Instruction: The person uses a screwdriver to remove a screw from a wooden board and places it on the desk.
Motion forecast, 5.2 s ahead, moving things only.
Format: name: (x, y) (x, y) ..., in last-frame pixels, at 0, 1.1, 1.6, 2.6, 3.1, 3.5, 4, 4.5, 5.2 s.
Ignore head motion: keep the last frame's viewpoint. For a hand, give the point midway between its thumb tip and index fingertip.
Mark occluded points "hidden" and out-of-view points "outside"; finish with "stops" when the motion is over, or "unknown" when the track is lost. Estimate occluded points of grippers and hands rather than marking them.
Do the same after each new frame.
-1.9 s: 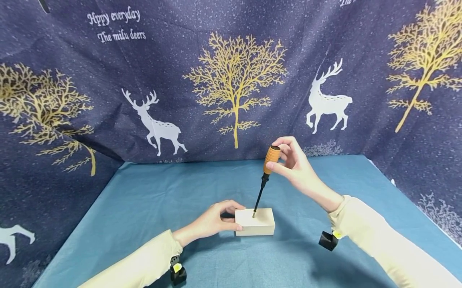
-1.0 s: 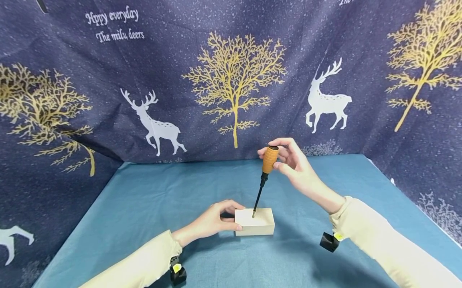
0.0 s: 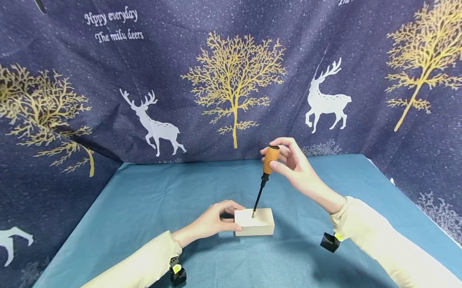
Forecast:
orange-handled screwdriver: (266, 176) (265, 176) (266, 176) (273, 177) (273, 177) (277, 176) (283, 172) (299, 179) (310, 189)
right hand: (269, 153) (269, 154) (272, 154) (278, 156) (279, 155) (284, 154) (304, 163) (321, 177) (332, 191)

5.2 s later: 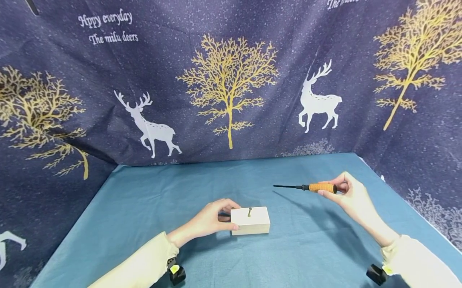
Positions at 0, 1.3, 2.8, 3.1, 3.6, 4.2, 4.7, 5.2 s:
orange-handled screwdriver: (304, 187) (304, 208) (313, 210) stops
left hand: (240, 219) (241, 213) (253, 212) stops
right hand: (325, 189) (313, 218) (320, 219) stops

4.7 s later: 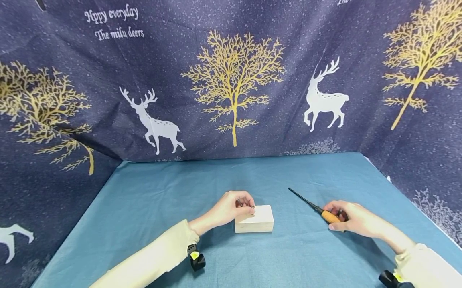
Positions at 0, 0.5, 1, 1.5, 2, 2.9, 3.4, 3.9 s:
small metal screw: hidden hidden (253, 212) (253, 210) (246, 204) (217, 209) (205, 211) (200, 207)
left hand: (254, 211) (255, 211) (255, 209) (254, 208) (247, 205) (220, 207) (207, 207) (200, 206)
right hand: (325, 220) (325, 220) (325, 220) (325, 219) (326, 216) (321, 202) (317, 197) (316, 196)

